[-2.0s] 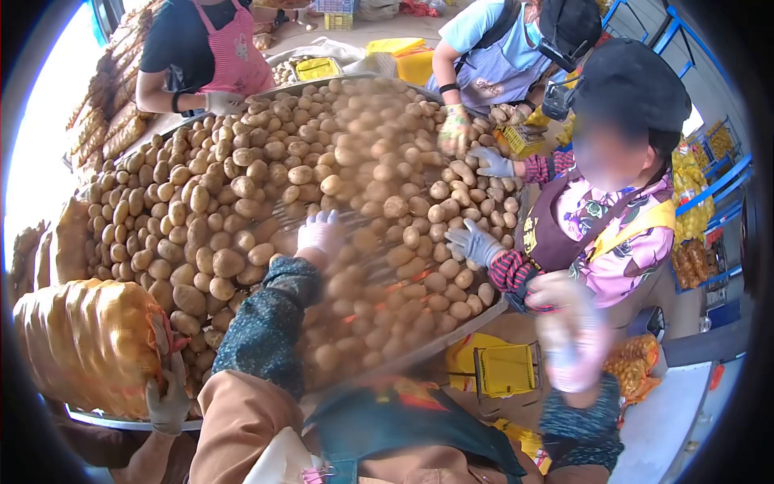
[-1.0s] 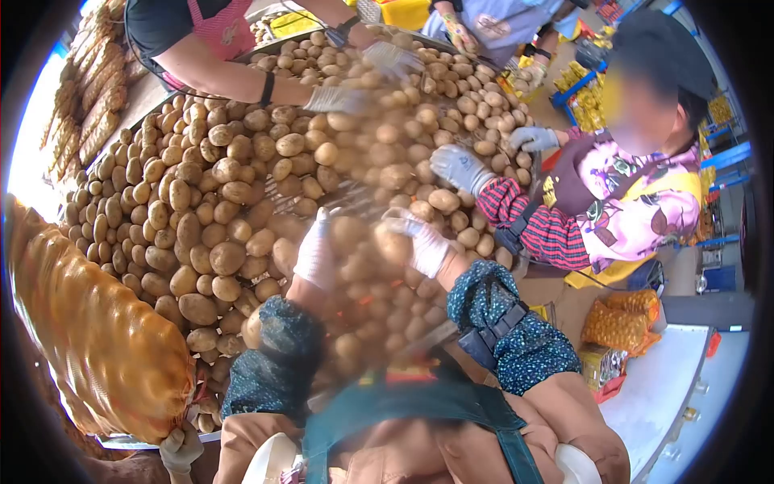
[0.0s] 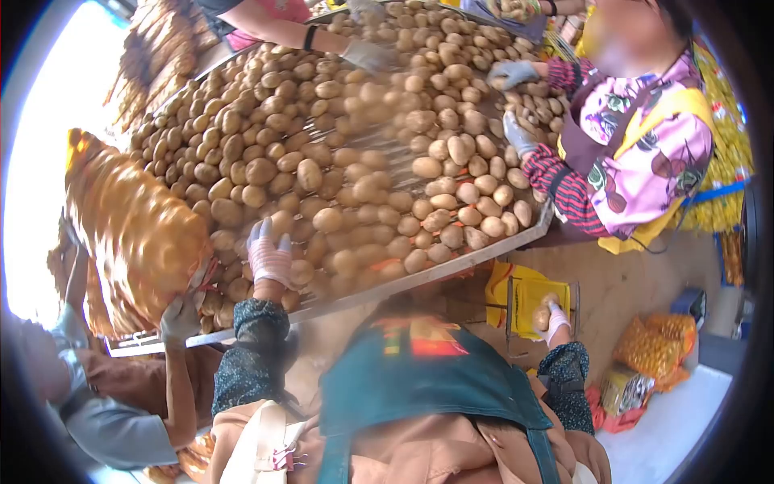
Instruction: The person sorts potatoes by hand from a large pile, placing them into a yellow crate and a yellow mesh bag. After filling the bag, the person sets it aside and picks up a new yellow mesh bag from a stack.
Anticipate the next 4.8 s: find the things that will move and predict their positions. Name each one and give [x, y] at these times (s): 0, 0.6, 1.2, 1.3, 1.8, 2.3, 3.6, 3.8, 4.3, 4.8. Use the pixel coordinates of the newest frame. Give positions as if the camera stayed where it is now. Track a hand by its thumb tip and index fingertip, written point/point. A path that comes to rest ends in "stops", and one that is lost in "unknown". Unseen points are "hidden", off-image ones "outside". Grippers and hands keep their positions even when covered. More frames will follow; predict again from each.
oval tan potato: hidden [281, 209] [284, 194] [299, 198] [326, 206] [499, 260] hidden hidden hidden hidden
small round potato: hidden hidden [345, 211] [340, 220] [427, 257] [504, 290] hidden hidden hidden hidden
oval brown potato: hidden hidden hidden hidden hidden hidden [369, 214] [357, 237] [371, 236] [386, 235]
round pale potato: hidden hidden hidden hidden hidden hidden hidden hidden [316, 240] [334, 204]
left hand: [287, 239]/[271, 218] [282, 209]/[285, 197] [267, 189]/[300, 189] [278, 193]/[310, 196] [315, 205]/[327, 198] [325, 181]/[304, 160] [295, 270]/[281, 234] [292, 216]/[263, 186] [329, 251]/[321, 220] [332, 207]/[335, 187]
right hand: [549, 295]/[549, 301] [350, 242]/[333, 219] [337, 188]/[325, 196] [322, 195]/[315, 202] [323, 219]/[322, 205] [495, 274]/[508, 248] [366, 185]/[355, 197] [347, 246]/[350, 234] [347, 247]/[345, 243] [373, 206]/[358, 198]

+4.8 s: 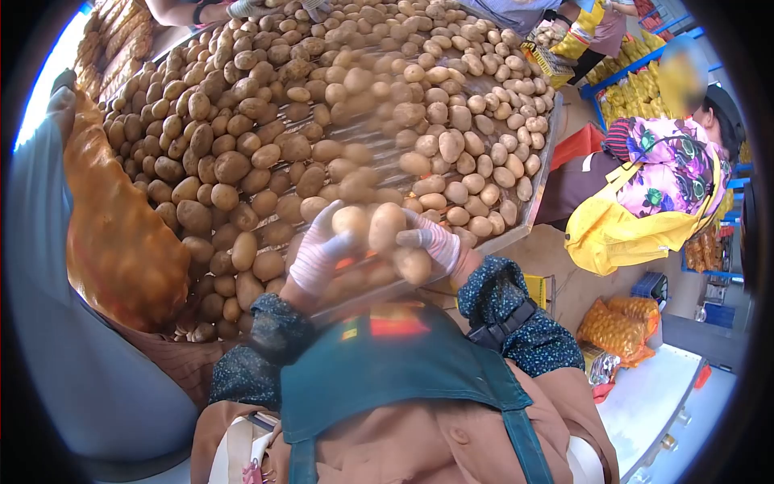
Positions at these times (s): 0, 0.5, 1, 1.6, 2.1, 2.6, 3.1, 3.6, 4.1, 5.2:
oval brown potato: [412, 264] [486, 261] [533, 322] hidden hidden hidden hidden hidden hidden hidden
oblong tan potato: [387, 226] [479, 219] [531, 302] hidden hidden hidden hidden hidden hidden hidden
round pale potato: [350, 226] [458, 222] hidden hidden hidden hidden hidden hidden hidden hidden
round yellowish potato: hidden hidden hidden hidden hidden [318, 130] [329, 144] [448, 170] [518, 230] [527, 269]
large brown potato: hidden hidden hidden hidden hidden hidden [329, 182] [440, 213] [503, 265] [511, 299]
smooth tan potato: hidden hidden hidden hidden hidden hidden [375, 137] [494, 178] [562, 259] hidden
rough blemished potato: hidden hidden hidden hidden hidden hidden hidden [498, 216] [558, 291] [586, 298]
left hand: [352, 234]/[346, 203] [405, 218]/[400, 206] [310, 239]/[295, 220] [361, 190]/[342, 174] [323, 158]/[321, 147] [316, 126]/[313, 119] [307, 137]/[347, 138] [426, 155]/[461, 166] [512, 212]/[526, 230] [526, 255]/[530, 266]
right hand: [401, 235]/[376, 219] [496, 227]/[461, 213] [537, 306]/[535, 309] [410, 221]/[403, 197] [387, 163]/[384, 154] [366, 167]/[362, 154] [376, 152]/[369, 124] [512, 177]/[483, 170] [578, 265]/[557, 256] [599, 302]/[583, 287]

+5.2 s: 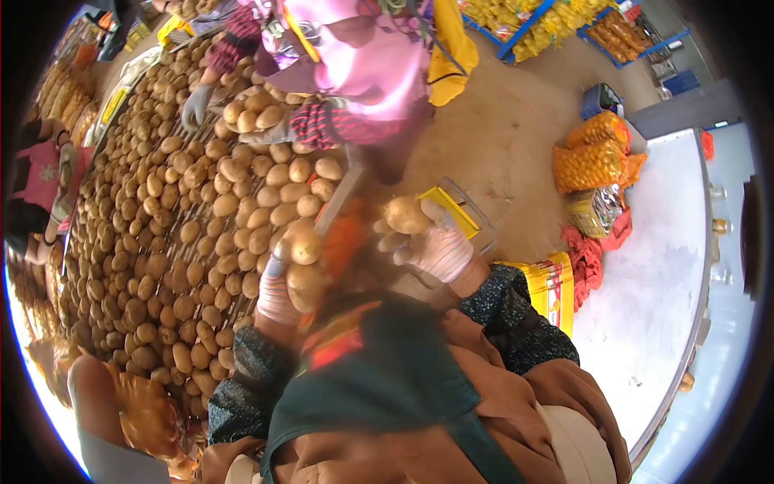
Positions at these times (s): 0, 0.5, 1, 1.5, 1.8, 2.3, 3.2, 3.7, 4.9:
round yellowish potato: [302, 244] [303, 254] [298, 261] [300, 258] [300, 262] [303, 267] [417, 229] [470, 215] hidden
large brown potato: [306, 286] [311, 296] [306, 301] [308, 299] [304, 303] [308, 308] [353, 271] [394, 262] [36, 177]
rough blemished potato: [406, 215] [356, 278] [346, 278] [347, 280] [340, 276] [341, 273] [421, 261] [459, 240] hidden
left hand: [279, 240]/[313, 235] [293, 261]/[309, 243] [286, 265]/[299, 248] [284, 260]/[305, 250] [275, 254]/[314, 255] [281, 253]/[322, 259] [340, 254]/[353, 244] [399, 244]/[403, 243] [45, 165]/[70, 135]
right hand: [430, 206]/[394, 205] [330, 267]/[332, 255] [329, 258]/[322, 255] [328, 258]/[324, 257] [322, 263]/[316, 247] [317, 257]/[311, 237] [421, 234]/[412, 225] [469, 221]/[467, 212] [343, 260]/[339, 252]

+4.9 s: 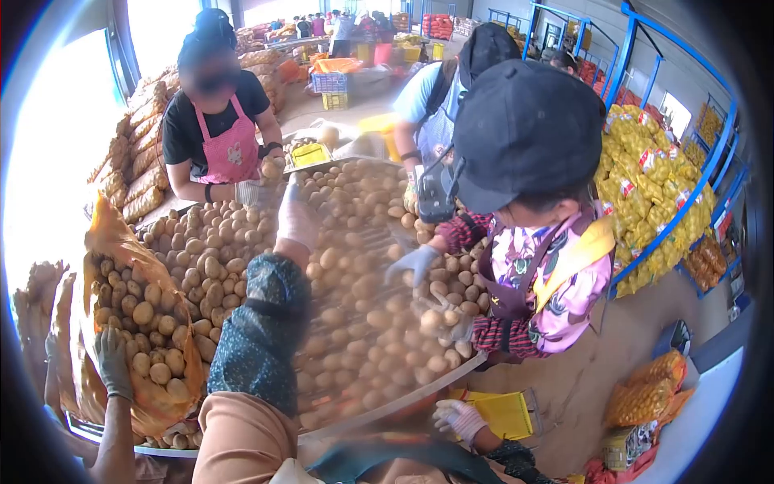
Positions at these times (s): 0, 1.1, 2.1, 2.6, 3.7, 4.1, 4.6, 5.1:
long pale potato: hidden hidden [299, 355] [363, 393] [393, 381] [489, 437] hidden hidden
pinkish tan potato: hidden hidden hidden hidden [390, 355] [495, 414] hidden hidden
large dusty potato: hidden hidden hidden hidden hidden [359, 350] [382, 367] [356, 396]
left hand: [294, 178]/[319, 180] [251, 373]/[238, 356] [296, 360]/[288, 337] [277, 345]/[270, 329] [354, 360]/[358, 337] [351, 331]/[366, 341] [366, 345]/[384, 360] [351, 405]/[356, 393]
right hand: [441, 412]/[437, 406] [387, 363]/[386, 339] [348, 340]/[340, 339] [357, 368]/[351, 378] [399, 354]/[384, 362] [491, 412]/[486, 421] [404, 377]/[402, 358] [362, 398]/[360, 380]

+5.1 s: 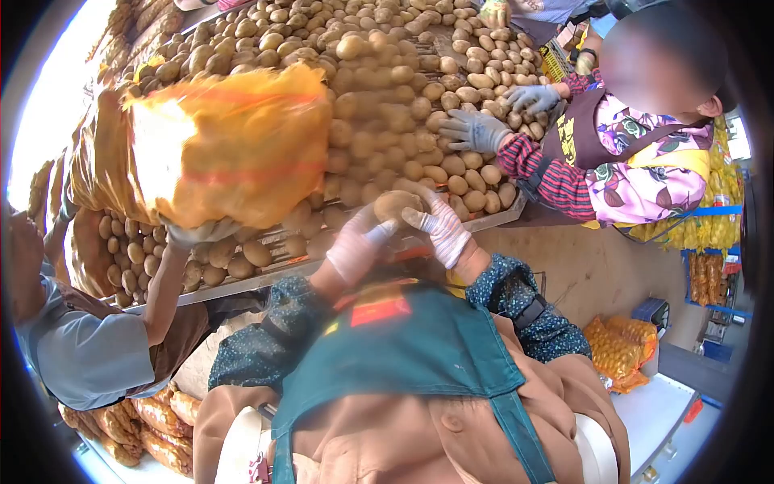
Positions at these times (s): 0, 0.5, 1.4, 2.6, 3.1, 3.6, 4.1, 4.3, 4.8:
large dusty potato: [397, 208] [438, 217] [419, 231] [412, 229] [400, 239] [428, 291] [515, 319] hidden hidden
medium brown potato: hidden hidden hidden hidden [323, 215] [402, 253] [524, 292] [524, 302] hidden
left hand: [393, 218]/[396, 205] [419, 223]/[424, 208] [394, 236]/[402, 225] [348, 231]/[310, 212] [334, 216]/[321, 198] [405, 290]/[403, 216] [409, 232]/[411, 200] [418, 240]/[426, 209] [429, 259]/[446, 230]
right hand: [406, 211]/[401, 190] [451, 225]/[442, 203] [422, 245]/[422, 212] [406, 202]/[400, 200] [399, 215]/[393, 192] [420, 251]/[394, 245] [514, 298]/[524, 290] [517, 308]/[533, 301] [442, 249]/[440, 228]

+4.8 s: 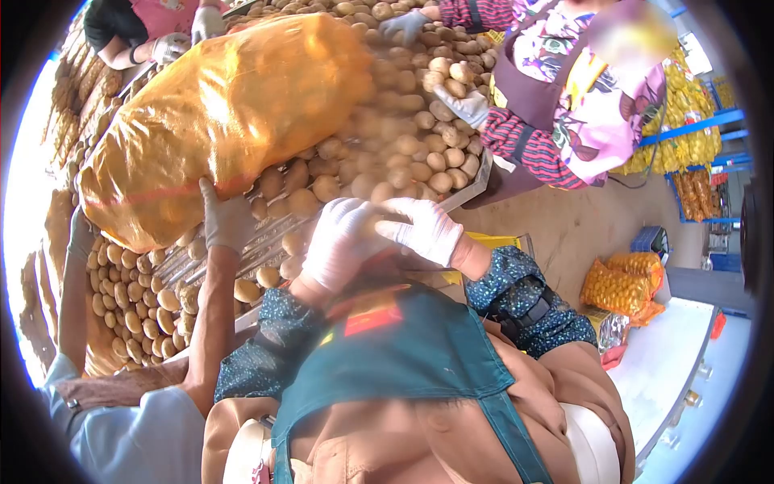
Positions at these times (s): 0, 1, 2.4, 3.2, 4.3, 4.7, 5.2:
small brown potato: [380, 225] [339, 236] hidden hidden hidden hidden hidden
smooth oval potato: hidden hidden hidden hidden [451, 258] [491, 269] hidden
oblong brown potato: hidden hidden hidden hidden [318, 279] [329, 310] [303, 334]
left hand: [373, 242]/[378, 206] [351, 251]/[342, 220] [262, 241]/[265, 241] [257, 236]/[269, 234] [305, 247]/[311, 251] [320, 278]/[334, 280] [289, 322]/[297, 312]
right hand: [382, 227]/[379, 207] [362, 237]/[352, 225] [290, 230]/[292, 188] [298, 214]/[301, 181] [438, 272]/[458, 242] [481, 275]/[498, 255] [447, 255]/[450, 243]

